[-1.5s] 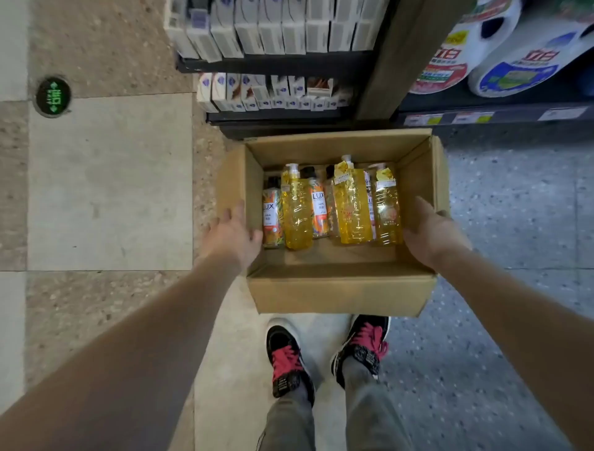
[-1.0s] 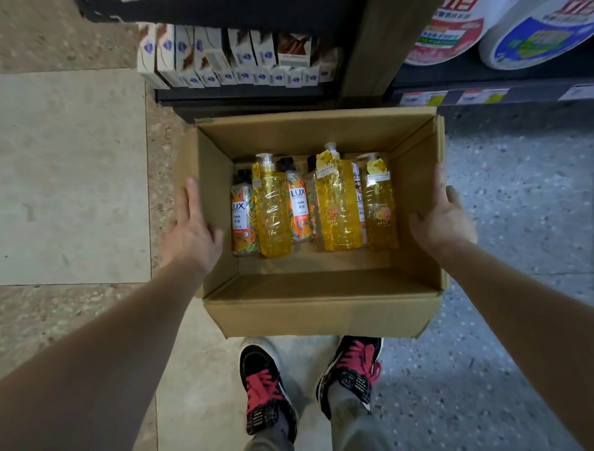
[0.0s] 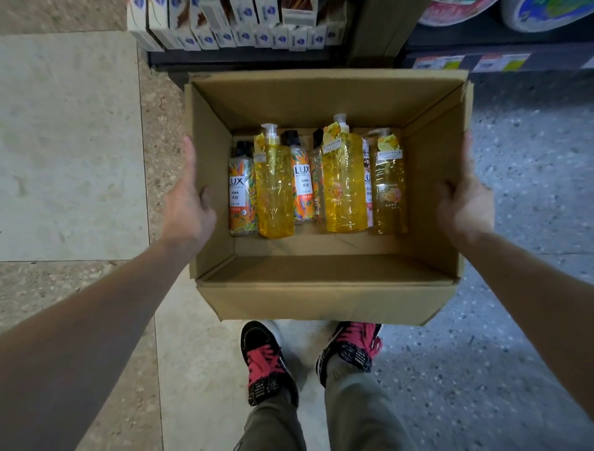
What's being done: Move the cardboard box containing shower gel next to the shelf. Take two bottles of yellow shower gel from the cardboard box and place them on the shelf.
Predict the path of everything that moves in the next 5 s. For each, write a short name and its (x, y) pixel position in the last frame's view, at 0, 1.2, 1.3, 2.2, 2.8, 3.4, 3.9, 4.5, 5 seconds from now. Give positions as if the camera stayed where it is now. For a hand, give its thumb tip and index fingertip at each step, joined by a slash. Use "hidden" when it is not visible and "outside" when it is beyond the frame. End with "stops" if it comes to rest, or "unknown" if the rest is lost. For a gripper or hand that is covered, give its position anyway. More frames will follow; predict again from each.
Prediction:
open cardboard box: (327, 193) hidden hidden hidden hidden outside outside outside outside

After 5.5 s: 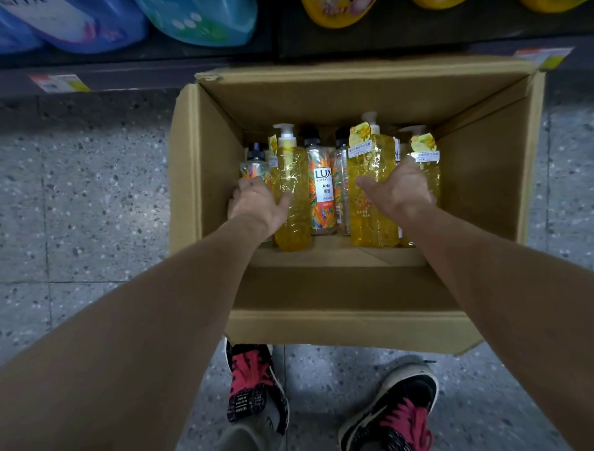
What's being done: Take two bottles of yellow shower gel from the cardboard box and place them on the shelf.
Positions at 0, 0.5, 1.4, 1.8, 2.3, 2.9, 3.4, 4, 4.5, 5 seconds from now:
yellow shower gel pump bottle: (291, 192) (296, 196) (309, 186) (360, 161) hidden hidden hidden hidden hidden hidden
yellow shower gel pump bottle: (373, 186) (372, 186) (393, 184) hidden hidden hidden hidden hidden hidden hidden
left hand: (289, 190)/(258, 181) (306, 195)/(275, 175) (347, 181)/(297, 159) unknown
right hand: (359, 174)/(405, 165) (357, 173)/(396, 159) (385, 177)/(391, 164) unknown

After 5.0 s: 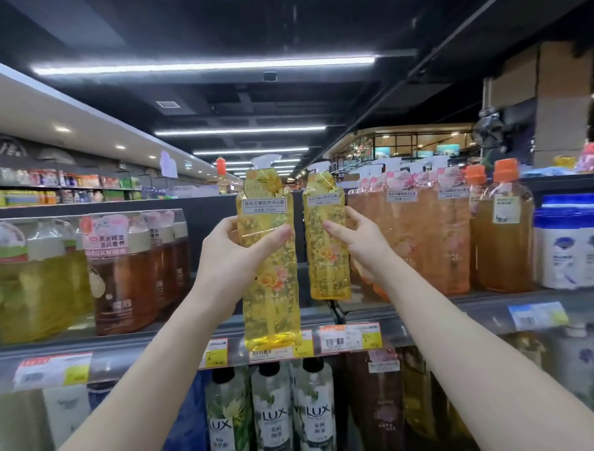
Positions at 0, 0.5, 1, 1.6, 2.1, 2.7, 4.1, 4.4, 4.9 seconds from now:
yellow shower gel pump bottle: (269, 263) (262, 260) (260, 265) (260, 269) (284, 226) (326, 238) (321, 230) stops
left hand: (291, 229)/(260, 216) (287, 229)/(258, 210) (278, 238)/(256, 217) (282, 238)/(262, 218) (321, 199)/(282, 184) (350, 215)/(333, 205) (323, 245)/(300, 228) (278, 265)/(261, 236) outside
right hand: (320, 224)/(340, 208) (320, 240)/(341, 216) (319, 250)/(334, 225) (324, 247)/(333, 226) (331, 238)/(332, 229) (334, 251)/(352, 215) (324, 265)/(350, 232) (304, 274)/(301, 250) outside

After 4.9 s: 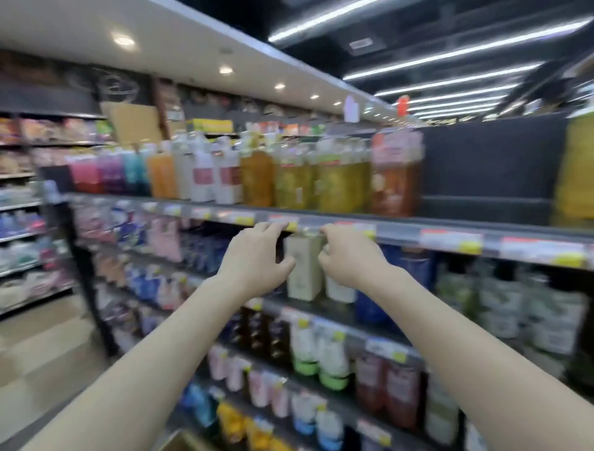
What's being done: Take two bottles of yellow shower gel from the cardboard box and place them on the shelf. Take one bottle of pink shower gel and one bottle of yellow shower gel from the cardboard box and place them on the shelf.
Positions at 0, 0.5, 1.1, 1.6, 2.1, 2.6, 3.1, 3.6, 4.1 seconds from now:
left hand: (291, 254)/(287, 222) outside (42, 403)/(46, 389) (116, 402)/(121, 397) (134, 439)/(142, 434) outside outside outside outside
right hand: (323, 251)/(322, 234) (54, 400)/(69, 387) (111, 382)/(119, 377) (161, 397)/(175, 395) outside outside outside outside outside

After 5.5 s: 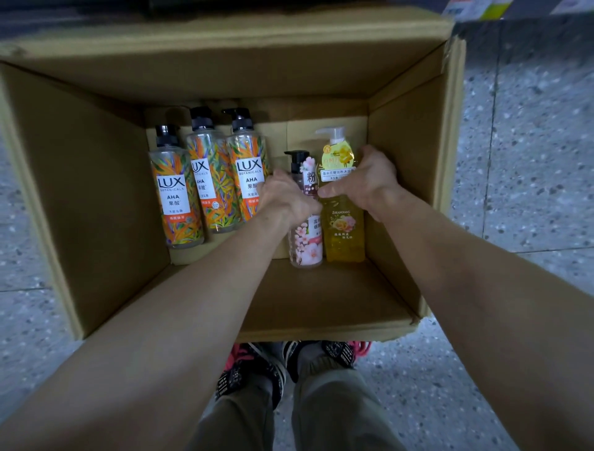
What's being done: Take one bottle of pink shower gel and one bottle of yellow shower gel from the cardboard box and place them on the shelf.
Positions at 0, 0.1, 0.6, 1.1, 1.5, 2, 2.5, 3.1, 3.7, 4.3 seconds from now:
yellow shower gel pump bottle: (343, 203) (342, 202) (335, 191) hidden hidden hidden hidden hidden hidden hidden
pink floral LUX shower gel bottle: (304, 212) (305, 211) (273, 193) hidden hidden hidden hidden hidden hidden hidden
left hand: (320, 210)/(287, 183) (320, 212)/(289, 182) (299, 210)/(257, 142) unknown
right hand: (317, 196)/(351, 160) (320, 198)/(354, 159) (301, 188)/(357, 126) unknown

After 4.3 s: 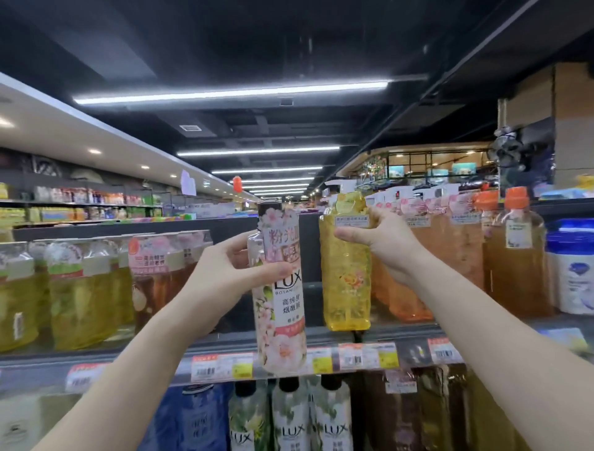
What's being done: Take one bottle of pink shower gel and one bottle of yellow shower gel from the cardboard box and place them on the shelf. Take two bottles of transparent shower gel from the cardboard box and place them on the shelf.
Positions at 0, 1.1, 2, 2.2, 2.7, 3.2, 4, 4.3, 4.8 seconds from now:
yellow shower gel pump bottle: (346, 262) (358, 260) (359, 260) (358, 260) (356, 260) (358, 260) (357, 272) hidden hidden
pink floral LUX shower gel bottle: (279, 291) (293, 293) (299, 268) (300, 268) (301, 267) (304, 267) (296, 281) (296, 281) hidden
left hand: (287, 271)/(284, 246) (296, 269)/(292, 246) (299, 252)/(294, 238) (303, 249)/(301, 236) (301, 250)/(303, 237) (309, 260)/(302, 245) (61, 446)/(78, 372) unknown
right hand: (332, 237)/(348, 213) (351, 269)/(363, 240) (354, 272)/(367, 243) (354, 272)/(364, 244) (354, 272)/(366, 244) (356, 280)/(381, 258) (208, 411)/(209, 354) unknown

